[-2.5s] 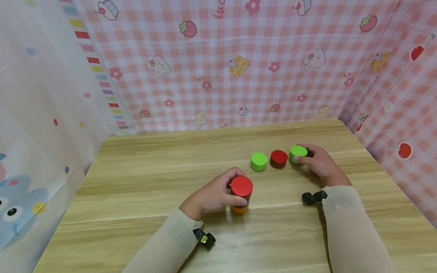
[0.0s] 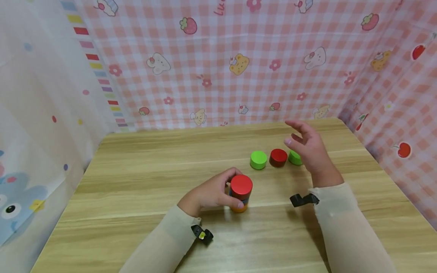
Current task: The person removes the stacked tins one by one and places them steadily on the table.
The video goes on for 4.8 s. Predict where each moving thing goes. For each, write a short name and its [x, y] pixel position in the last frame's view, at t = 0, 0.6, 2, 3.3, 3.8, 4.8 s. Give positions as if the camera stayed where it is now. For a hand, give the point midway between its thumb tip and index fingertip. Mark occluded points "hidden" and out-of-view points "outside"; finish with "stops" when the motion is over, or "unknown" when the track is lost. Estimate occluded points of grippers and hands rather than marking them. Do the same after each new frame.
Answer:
red round tin: [241, 187] [241, 187] [241, 187] [241, 187] [243, 184] [256, 169]
right hand: [281, 131] [265, 141] [240, 176] [238, 184] [240, 180] [253, 166]

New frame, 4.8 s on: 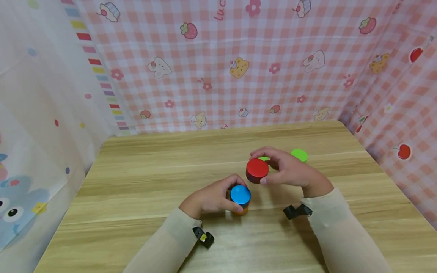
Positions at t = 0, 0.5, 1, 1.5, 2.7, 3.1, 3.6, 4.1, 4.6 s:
red round tin: [257, 171] [263, 165] [268, 160] [275, 156] [288, 147] [292, 146] [298, 144] [309, 143] [316, 145]
right hand: [253, 168] [258, 163] [262, 158] [268, 153] [282, 146] [286, 144] [292, 141] [302, 139] [309, 142]

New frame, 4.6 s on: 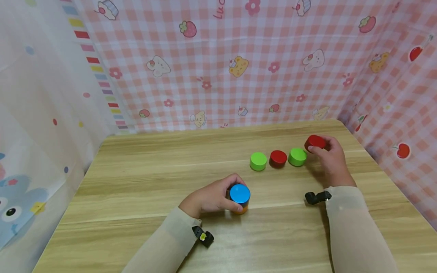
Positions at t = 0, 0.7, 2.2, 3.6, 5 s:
red round tin: [315, 144] [319, 146] [317, 155] stops
right hand: [308, 141] [311, 143] [312, 152] [298, 127] [245, 173]

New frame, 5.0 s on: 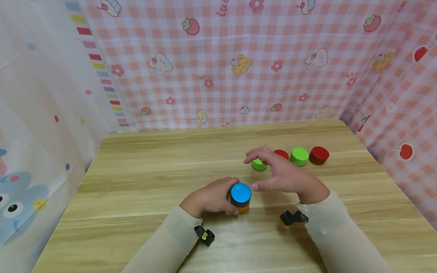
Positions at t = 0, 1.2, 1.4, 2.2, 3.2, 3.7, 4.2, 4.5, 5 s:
blue round tin: [240, 195] [241, 195] [241, 195] [250, 181] [276, 159] [284, 154] [296, 150] [303, 147] [315, 145]
right hand: [246, 172] [239, 192] [238, 193] [246, 179] [271, 157] [280, 153] [290, 148] [297, 145] [308, 142]

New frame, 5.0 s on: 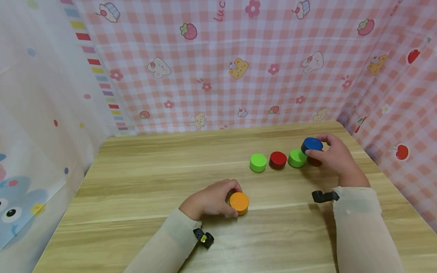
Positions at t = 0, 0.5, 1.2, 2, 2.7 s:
blue round tin: [312, 146] [320, 147] [336, 148] [338, 154] [337, 155]
right hand: [305, 144] [314, 143] [331, 143] [334, 150] [334, 152]

